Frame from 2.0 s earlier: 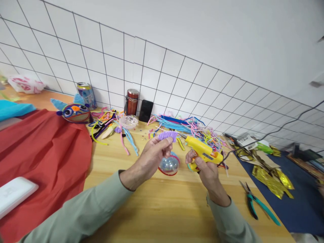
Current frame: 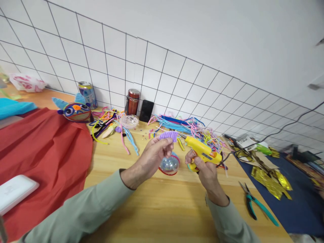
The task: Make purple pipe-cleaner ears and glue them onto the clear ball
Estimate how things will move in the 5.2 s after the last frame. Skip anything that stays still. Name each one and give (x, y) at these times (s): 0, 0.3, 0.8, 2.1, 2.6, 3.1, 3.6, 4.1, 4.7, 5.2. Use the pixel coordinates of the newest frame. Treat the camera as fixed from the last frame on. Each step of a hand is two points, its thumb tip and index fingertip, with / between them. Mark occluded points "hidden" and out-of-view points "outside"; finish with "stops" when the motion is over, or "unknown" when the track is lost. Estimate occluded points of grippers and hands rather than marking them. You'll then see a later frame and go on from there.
purple pipe-cleaner ear: (168, 136) (168, 136) (166, 134) (166, 132) (165, 131) (172, 139) (172, 141) (169, 137) (159, 146) (161, 152)
yellow hot glue gun: (201, 150) (202, 150) (201, 151) (197, 151) (207, 156) (243, 174) (235, 169) (235, 172) stops
left hand: (176, 139)/(171, 144) (175, 138)/(171, 145) (174, 136)/(170, 141) (174, 134)/(169, 140) (172, 134)/(169, 138) (178, 144)/(171, 147) (177, 146)/(173, 149) (174, 143)/(168, 144) (164, 151)/(159, 151) (167, 158)/(158, 154)
right hand: (194, 156)/(189, 160) (194, 156)/(188, 160) (194, 157)/(187, 162) (191, 158)/(188, 163) (201, 161)/(194, 162) (242, 183)/(239, 172) (234, 173)/(237, 169) (223, 167)/(225, 157) (164, 174)/(173, 151) (164, 172)/(172, 152)

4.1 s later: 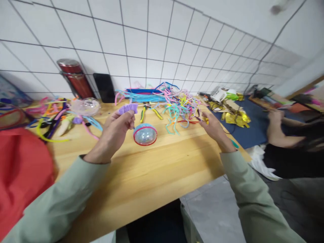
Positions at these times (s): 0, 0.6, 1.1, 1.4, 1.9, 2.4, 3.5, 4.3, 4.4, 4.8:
purple pipe-cleaner ear: (128, 109) (124, 122) (129, 128) (130, 129) (131, 129) (131, 129) (131, 129) (132, 130) (133, 131) (135, 136)
left hand: (136, 113)/(131, 117) (131, 125)/(127, 128) (138, 131)/(127, 131) (138, 131)/(130, 132) (138, 131)/(132, 133) (138, 131)/(132, 133) (138, 132)/(132, 133) (137, 133)/(132, 134) (137, 133)/(133, 134) (136, 138)/(136, 138)
right hand: (199, 122)/(199, 113) (142, 147)/(148, 123) (143, 145)/(147, 124) (143, 145)/(147, 124) (142, 145)/(146, 124) (142, 146)/(146, 124) (142, 146)/(146, 124) (143, 146)/(146, 125) (143, 146)/(147, 125) (145, 150)/(149, 127)

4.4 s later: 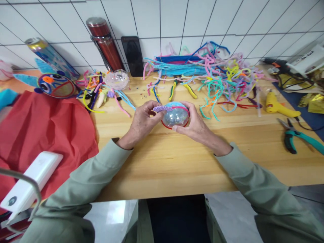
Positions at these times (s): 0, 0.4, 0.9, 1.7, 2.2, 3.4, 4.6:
purple pipe-cleaner ear: (161, 109) (164, 114) (174, 138) (170, 128) (168, 124) stops
clear ball with blue and red trim: (176, 115) (178, 119) (184, 126) stops
left hand: (166, 112)/(162, 112) (166, 117)/(166, 117) (176, 137)/(176, 134) (170, 128)/(172, 127) (170, 125)/(169, 125) stops
right hand: (172, 128)/(178, 103) (174, 132)/(181, 106) (181, 145)/(192, 114) (179, 140)/(187, 111) (178, 139)/(184, 111) (178, 127)/(181, 114) (190, 118)/(189, 110)

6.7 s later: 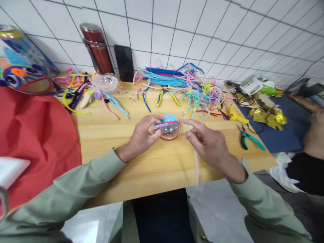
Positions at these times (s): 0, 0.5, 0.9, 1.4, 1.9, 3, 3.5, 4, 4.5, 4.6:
long translucent glue stick: (196, 165) (202, 180) (205, 176) (200, 175) (199, 174) (205, 173) (200, 174) (200, 176) (214, 172) (218, 171)
right hand: (190, 131)/(184, 124) (178, 135)/(172, 130) (176, 137)/(170, 135) (176, 136)/(168, 132) (177, 136)/(170, 132) (180, 133)/(175, 129) (179, 134)/(172, 130) (177, 135)/(170, 131) (181, 131)/(175, 126) (182, 130)/(176, 124)

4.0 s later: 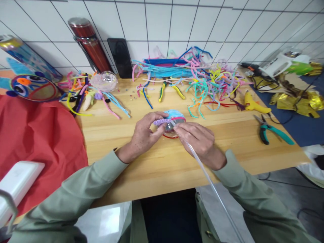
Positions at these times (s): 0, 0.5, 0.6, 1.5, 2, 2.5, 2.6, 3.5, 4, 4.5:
long translucent glue stick: (209, 178) (225, 175) (230, 174) (204, 183) (200, 185) (202, 184) (200, 184) (194, 186) (200, 186) (210, 179)
right hand: (180, 133)/(172, 129) (184, 128)/(176, 123) (185, 127)/(178, 122) (174, 135)/(165, 133) (174, 133)/(166, 132) (174, 135)/(166, 133) (174, 135)/(166, 134) (168, 137)/(164, 138) (170, 139)/(163, 141) (181, 132)/(173, 130)

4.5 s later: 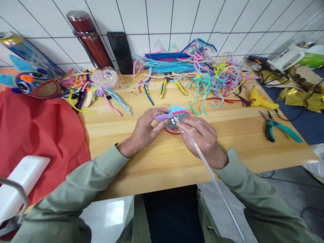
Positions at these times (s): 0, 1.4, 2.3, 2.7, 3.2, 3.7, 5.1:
purple pipe-cleaner ear: (163, 117) (165, 109) (156, 111) (157, 110) (155, 108) (154, 108) (156, 110)
clear ball with blue and red trim: (177, 119) (177, 116) (171, 119) stops
long translucent glue stick: (212, 175) (234, 162) (282, 69) (253, 68) hidden hidden hidden
left hand: (169, 122)/(170, 116) (178, 129)/(170, 108) (177, 124)/(168, 111) (177, 124)/(168, 110) (176, 123)/(167, 107) (162, 109)/(165, 107) (148, 101)/(157, 105)
right hand: (182, 129)/(174, 126) (191, 116)/(189, 111) (257, 88)/(255, 95) (245, 88)/(246, 94) (173, 133)/(177, 102) (170, 133)/(176, 104) (170, 133)/(175, 105)

